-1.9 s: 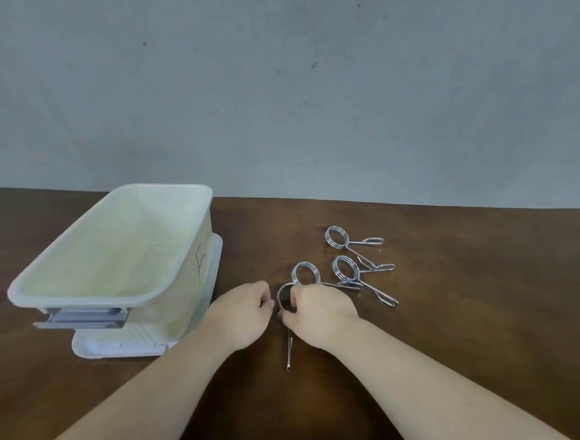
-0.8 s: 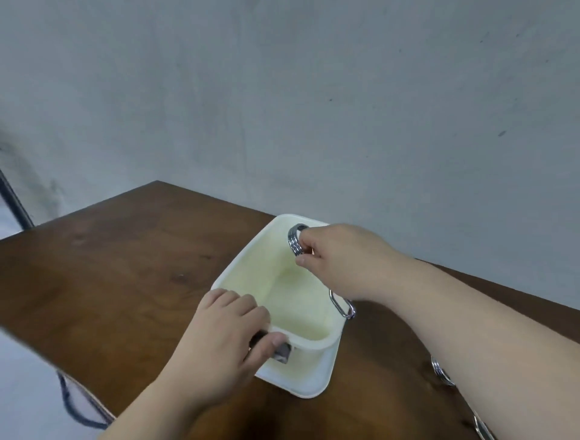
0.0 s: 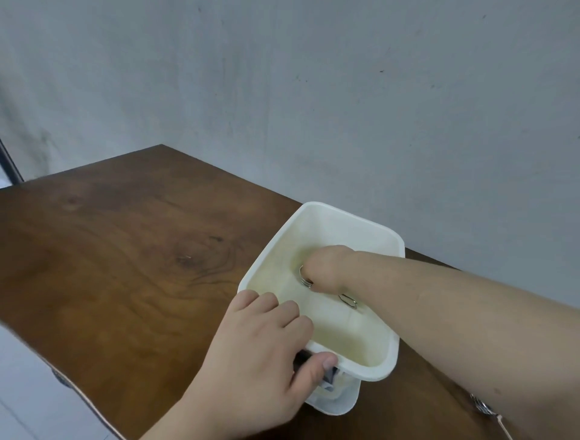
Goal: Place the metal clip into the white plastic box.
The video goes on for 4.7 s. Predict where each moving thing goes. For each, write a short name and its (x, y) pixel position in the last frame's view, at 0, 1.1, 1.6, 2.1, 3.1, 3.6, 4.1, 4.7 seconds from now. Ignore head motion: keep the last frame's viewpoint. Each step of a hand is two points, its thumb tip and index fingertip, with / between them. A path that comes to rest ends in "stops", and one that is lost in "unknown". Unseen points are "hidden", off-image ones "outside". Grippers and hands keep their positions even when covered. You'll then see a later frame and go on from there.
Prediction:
metal spring clip: (317, 285) (322, 274) stops
metal spring clip: (538, 429) (538, 429) (513, 415) (485, 275) hidden hidden (303, 300) hidden
white plastic box: (322, 295) (334, 293) (334, 293) (334, 293) (324, 289) (326, 290) (327, 289) (341, 294)
left hand: (330, 345)/(287, 352) outside outside (397, 359)/(373, 347) (356, 357)/(304, 356) (359, 361)/(308, 354) (357, 357)/(298, 358) (456, 385)/(407, 357)
right hand: (319, 279)/(328, 283) (523, 341)/(534, 366) (500, 431)/outside (480, 291)/(509, 327) (314, 296)/(321, 306) unknown

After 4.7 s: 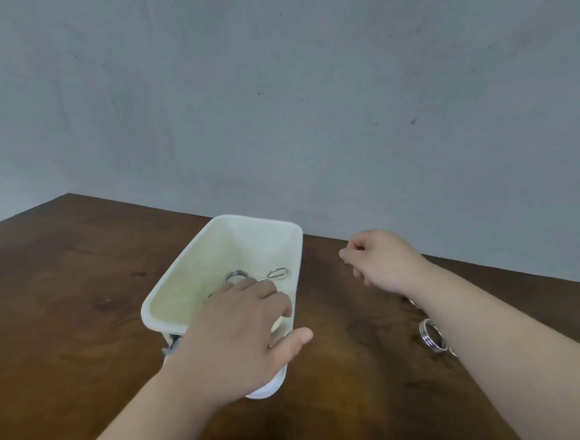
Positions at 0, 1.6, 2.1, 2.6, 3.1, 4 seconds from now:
metal spring clip: (438, 339) (292, 244) (216, 321) hidden hidden (260, 331)
left hand: (312, 330)/(289, 324) (270, 322)/(250, 323) (238, 343)/(200, 354) (233, 347)/(190, 357) (232, 346)/(194, 351) (343, 328)/(321, 303)
right hand: (345, 250)/(352, 266) (300, 250)/(312, 266) (221, 310)/(229, 315) unknown

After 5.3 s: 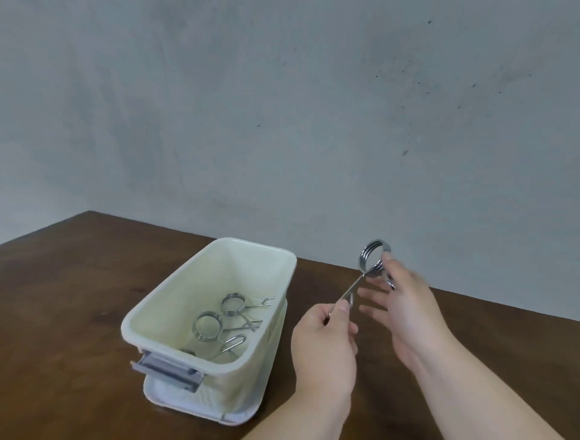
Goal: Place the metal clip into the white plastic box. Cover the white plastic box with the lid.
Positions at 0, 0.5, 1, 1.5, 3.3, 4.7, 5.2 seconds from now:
metal spring clip: (370, 268) (303, 239) (219, 288) (221, 329) (381, 369) stops
white plastic box: (213, 318) (213, 318) (210, 318) (208, 316) (240, 265) (425, 387) (424, 410)
white plastic lid with gray handle: (217, 381) (217, 381) (217, 381) (217, 381) (217, 381) (217, 381) (216, 349)
left hand: (340, 303)/(352, 328) (225, 307)/(233, 307) (164, 330)/(141, 359) (163, 335)/(140, 358) (257, 341)/(279, 332) (340, 429)/(344, 383) (168, 403)/(180, 392)
right hand: (382, 255)/(371, 267) (296, 220)/(286, 231) (198, 288)/(219, 285) (213, 333)/(222, 320) (292, 289)/(304, 285) outside/(404, 417) (196, 410)/(209, 402)

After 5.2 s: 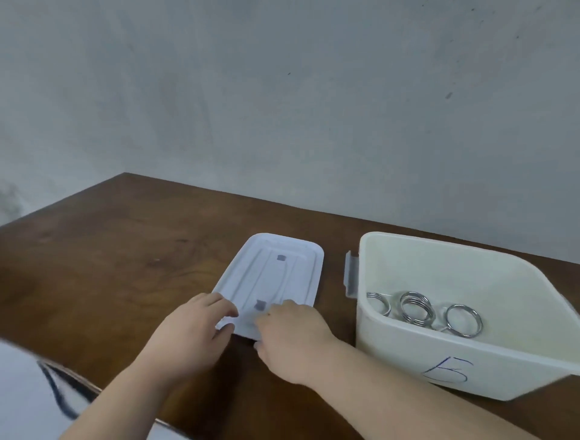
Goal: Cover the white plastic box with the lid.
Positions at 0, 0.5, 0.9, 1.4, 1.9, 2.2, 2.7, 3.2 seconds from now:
white plastic lid with gray handle: (270, 281) (263, 259) (366, 185) (499, 281) (478, 286) (474, 290) (467, 291) (467, 291)
left hand: (232, 324)/(241, 317) (218, 289)/(219, 271) (319, 227)/(312, 190) (437, 293)/(431, 262) (429, 297)/(423, 275) (404, 286)/(425, 283) (387, 274)/(378, 283) (379, 268)/(375, 281)
right hand: (256, 330)/(265, 326) (247, 295)/(248, 288) (461, 153)/(467, 186) outside outside/(570, 308) outside/(577, 324) (562, 309)/(559, 335) (567, 303)/(570, 331)

